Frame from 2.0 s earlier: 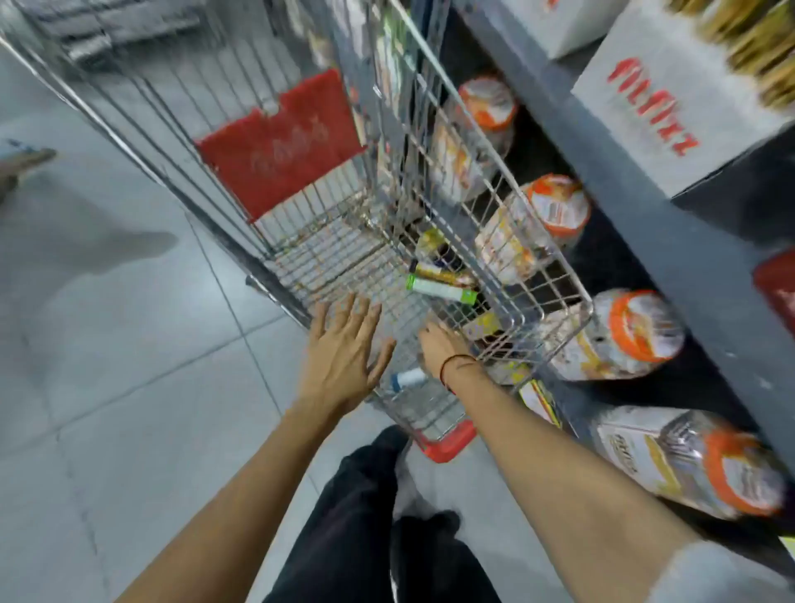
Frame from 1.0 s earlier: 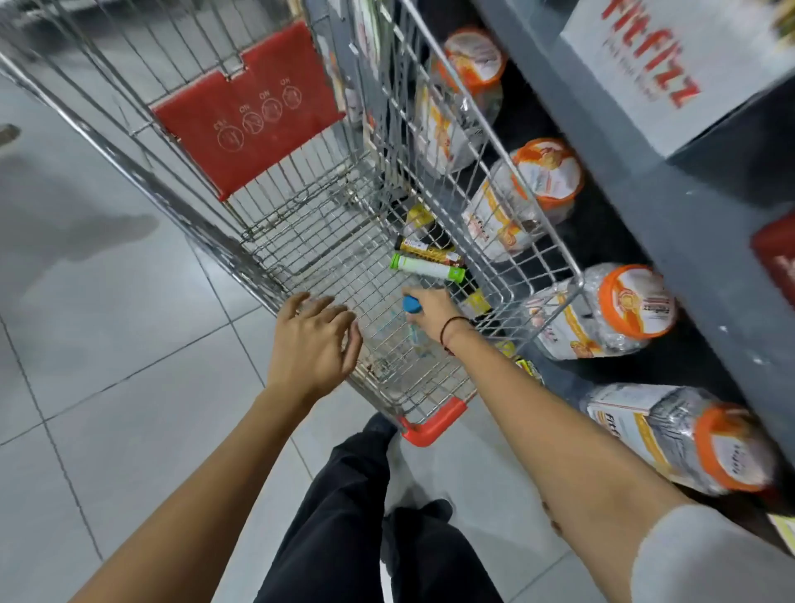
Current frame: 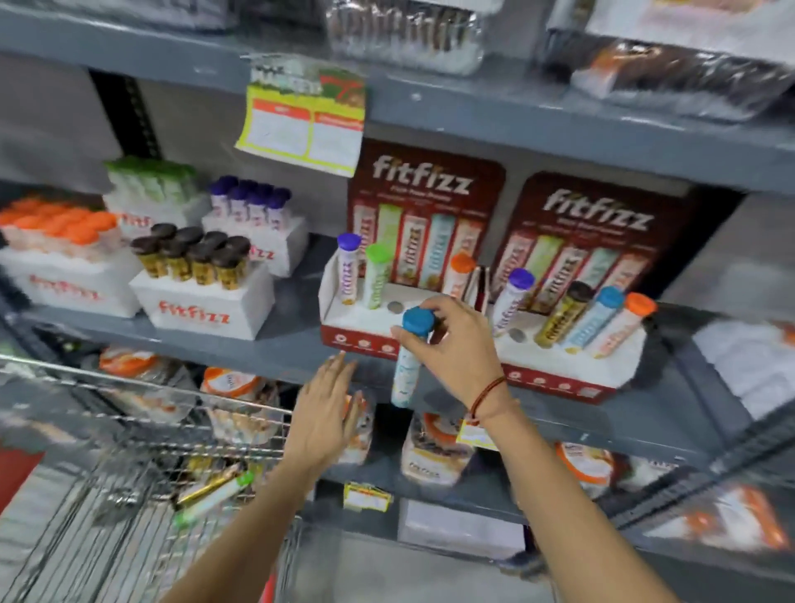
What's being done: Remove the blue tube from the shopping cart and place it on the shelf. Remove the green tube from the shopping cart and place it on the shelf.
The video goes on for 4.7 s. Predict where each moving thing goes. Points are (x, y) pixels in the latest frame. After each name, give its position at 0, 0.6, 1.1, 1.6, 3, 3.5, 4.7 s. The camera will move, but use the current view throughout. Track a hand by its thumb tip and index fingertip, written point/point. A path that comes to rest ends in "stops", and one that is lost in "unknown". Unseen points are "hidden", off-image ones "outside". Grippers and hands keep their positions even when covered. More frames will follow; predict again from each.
blue-capped tube: (410, 358) (466, 322) (443, 287) (432, 276) (429, 282) stops
green-capped tube: (212, 499) (212, 499) (212, 499) (212, 499) (212, 499) (203, 496) (200, 487)
left hand: (359, 388)/(349, 371) (392, 402)/(381, 383) (391, 401)/(382, 380) (388, 403)/(382, 381) (202, 433)/(198, 418) (116, 572)/(108, 570) (128, 579)/(120, 579)
right hand: (394, 331)/(416, 314) (467, 293)/(470, 291) (454, 255)/(449, 233) (440, 247)/(432, 230) (236, 381)/(240, 371) (206, 514)/(210, 512) (169, 491)/(175, 468)

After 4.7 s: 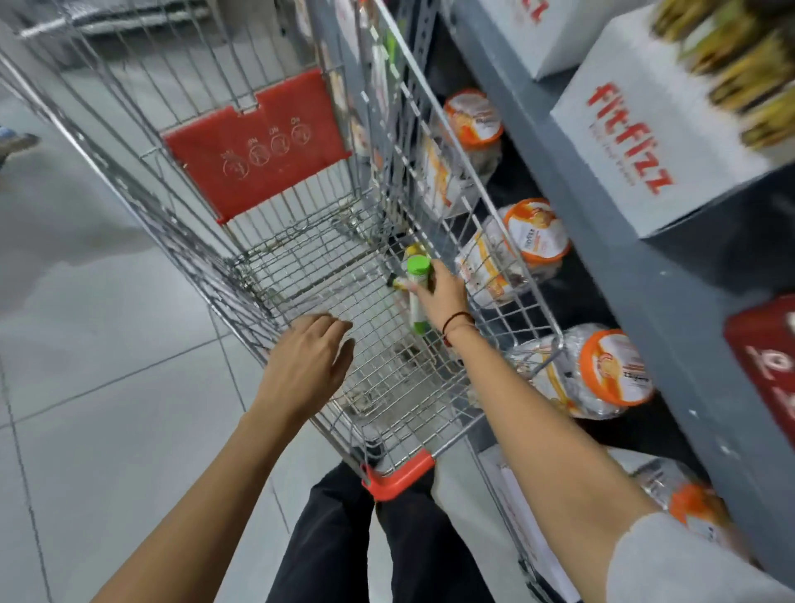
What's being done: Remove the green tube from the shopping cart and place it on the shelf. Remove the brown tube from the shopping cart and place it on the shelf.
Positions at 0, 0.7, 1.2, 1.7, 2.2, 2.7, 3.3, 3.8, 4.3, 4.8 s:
green-capped tube: (419, 293) outside outside outside outside outside outside outside outside outside
left hand: (349, 338)/(343, 328) (648, 381)/(646, 358) (783, 529)/(770, 485) (790, 560)/(776, 510) outside/(789, 527) (778, 556)/outside (758, 555)/outside (759, 555)/outside outside (610, 322)/(623, 298)
right hand: (406, 282)/(421, 266) outside outside unknown

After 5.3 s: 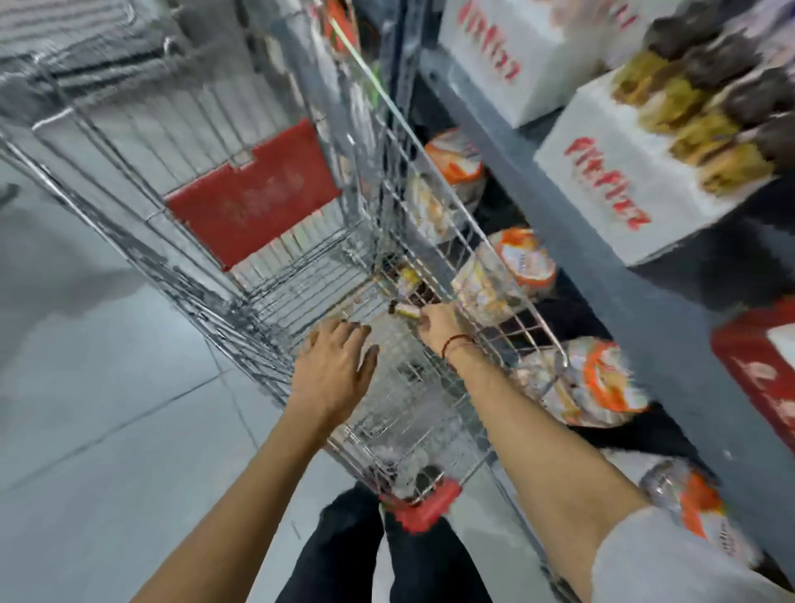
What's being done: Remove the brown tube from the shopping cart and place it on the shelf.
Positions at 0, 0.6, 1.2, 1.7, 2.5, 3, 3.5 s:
brown and gold tube: (415, 313) (424, 316) (436, 319) (668, 406) outside outside outside
left hand: (376, 345)/(363, 337) (380, 366)/(362, 366) (393, 370)/(384, 361) (574, 373)/(578, 336) (722, 500)/(744, 450) (724, 498)/(746, 449) (717, 492)/(745, 447)
right hand: (424, 325)/(423, 329) (393, 320)/(387, 308) (437, 315)/(446, 304) (719, 428)/(727, 383) outside outside outside

